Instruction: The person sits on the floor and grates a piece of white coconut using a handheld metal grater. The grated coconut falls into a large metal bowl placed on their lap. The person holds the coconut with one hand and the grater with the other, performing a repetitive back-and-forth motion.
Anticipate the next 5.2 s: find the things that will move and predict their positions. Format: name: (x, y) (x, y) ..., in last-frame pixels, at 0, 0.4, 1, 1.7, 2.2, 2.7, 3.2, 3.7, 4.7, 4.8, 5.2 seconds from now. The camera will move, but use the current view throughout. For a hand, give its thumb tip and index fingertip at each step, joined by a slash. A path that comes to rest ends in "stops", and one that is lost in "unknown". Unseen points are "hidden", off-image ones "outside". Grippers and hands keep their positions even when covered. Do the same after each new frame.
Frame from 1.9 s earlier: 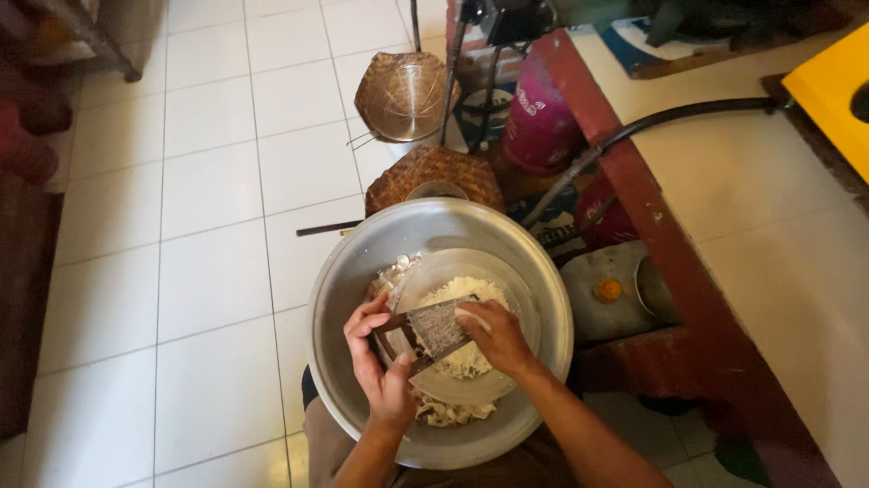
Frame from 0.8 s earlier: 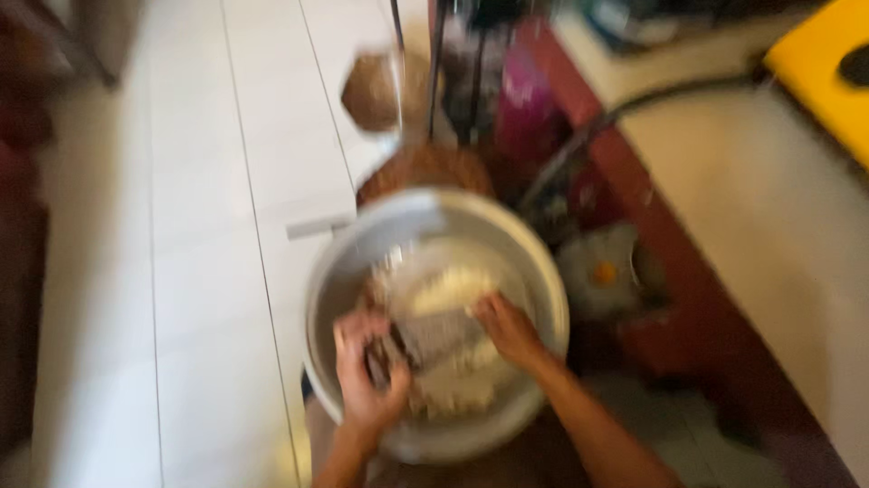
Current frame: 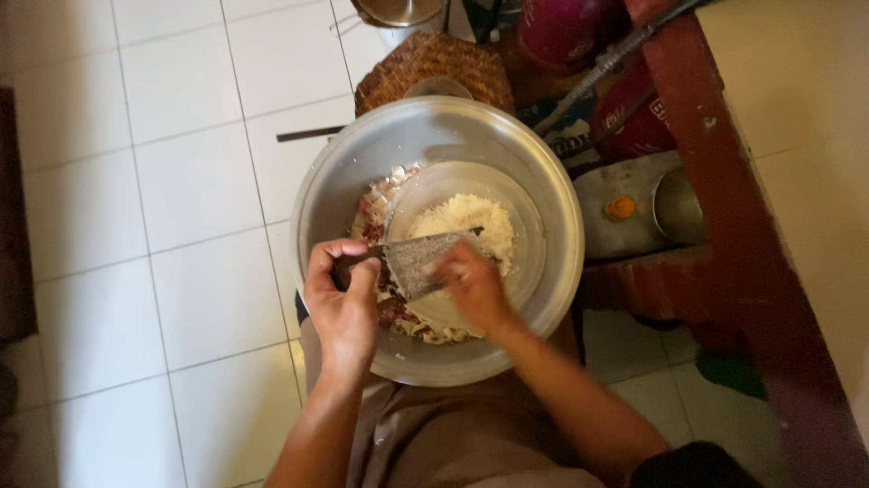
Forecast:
right hand: (444, 271)/(445, 273) (433, 282)/(431, 286) (471, 238)/(474, 241) (465, 245)/(463, 242) (452, 252)/(452, 252) (443, 268)/(440, 268) (457, 253)/(450, 254) (470, 238)/(476, 243) (433, 281)/(433, 281) (458, 254)/(456, 246) (478, 227)/(490, 233)

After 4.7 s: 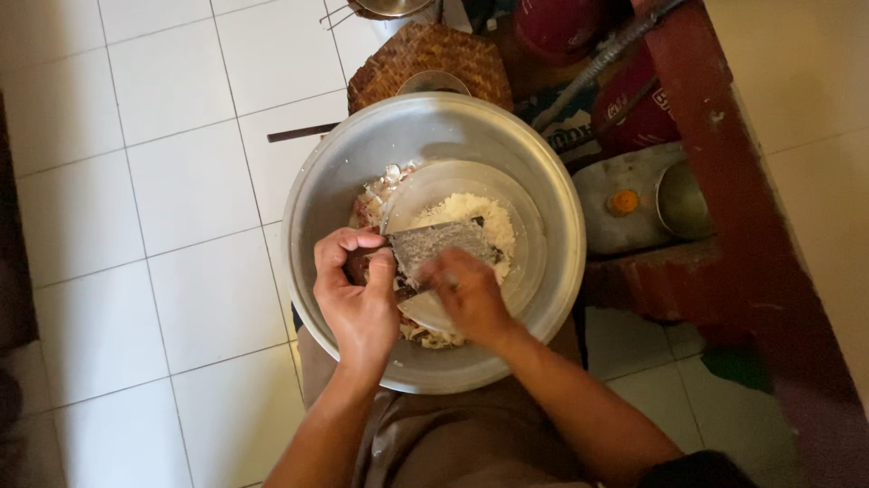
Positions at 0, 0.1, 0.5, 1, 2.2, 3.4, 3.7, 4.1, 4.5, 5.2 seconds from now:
right hand: (440, 274)/(440, 274) (466, 246)/(463, 239) (486, 219)/(499, 225) (453, 234)/(465, 237) (449, 235)/(451, 241) (436, 241)/(443, 241) (473, 222)/(484, 221) (475, 220)/(480, 222) (473, 230)/(482, 225) (466, 235)/(478, 225)

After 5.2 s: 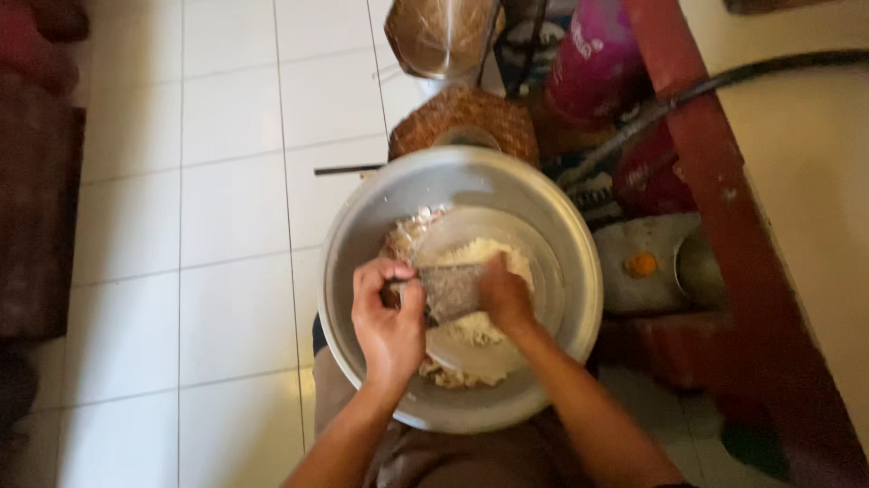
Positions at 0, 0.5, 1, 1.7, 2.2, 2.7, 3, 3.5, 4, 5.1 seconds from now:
right hand: (480, 273)/(492, 265) (501, 267)/(514, 263) (502, 258)/(488, 285) (483, 277)/(497, 265) (495, 279)/(501, 267) (502, 269)/(504, 265) (503, 273)/(506, 264) (500, 261)/(506, 279) (472, 276)/(471, 279) (483, 260)/(484, 263)

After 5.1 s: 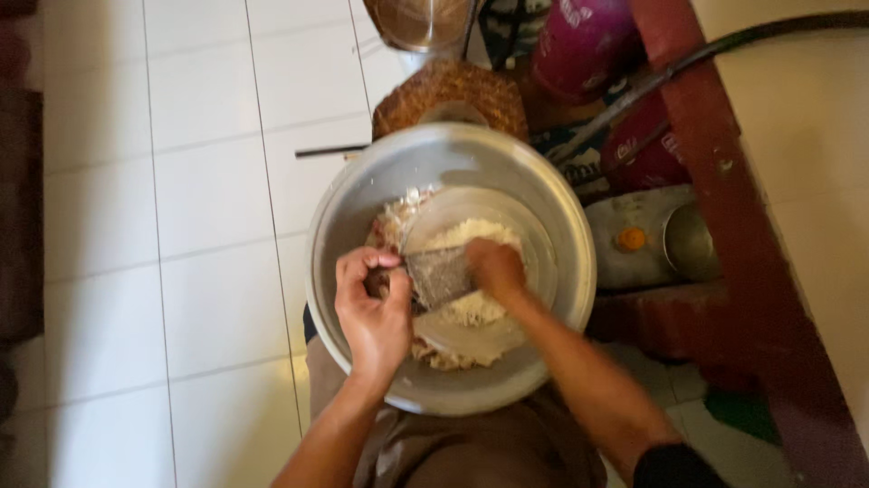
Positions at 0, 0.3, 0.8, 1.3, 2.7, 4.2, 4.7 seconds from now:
left hand: (395, 269)/(390, 261) (393, 273)/(391, 262) (395, 272)/(393, 262) (395, 265)/(393, 254) (389, 260)/(385, 254) (405, 271)/(399, 261) (414, 267)/(406, 258)
right hand: (469, 245)/(470, 247) (477, 236)/(480, 239) (459, 244)/(462, 249) (439, 252)/(443, 257) (465, 254)/(468, 263) (479, 254)/(486, 269) (462, 256)/(461, 276)

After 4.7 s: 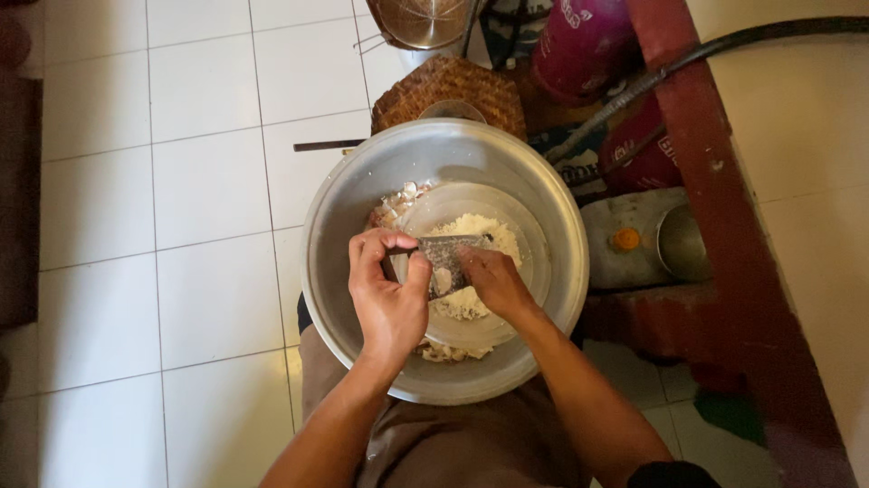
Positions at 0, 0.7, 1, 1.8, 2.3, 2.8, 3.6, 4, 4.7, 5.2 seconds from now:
metal box grater: (443, 263) (443, 263) (445, 256) (443, 245) (440, 253) (444, 266) (447, 262) (441, 260) (441, 269) (440, 259)
small white coconut piece: (441, 279) (461, 266) hidden hidden hidden hidden hidden hidden hidden hidden
left hand: (417, 256)/(409, 246) (417, 256)/(410, 245) (418, 246)/(411, 235) (402, 234)/(396, 224) (403, 246)/(399, 238) (402, 254)/(396, 246) (411, 254)/(405, 245) stops
right hand: (463, 249)/(461, 270) (458, 269)/(472, 269) (464, 256)/(470, 267) (474, 215)/(481, 225) (468, 256)/(467, 259) (480, 252)/(486, 263) (492, 241)/(497, 257) (485, 249)/(491, 257) (483, 243)/(490, 253) (470, 263)/(476, 271)

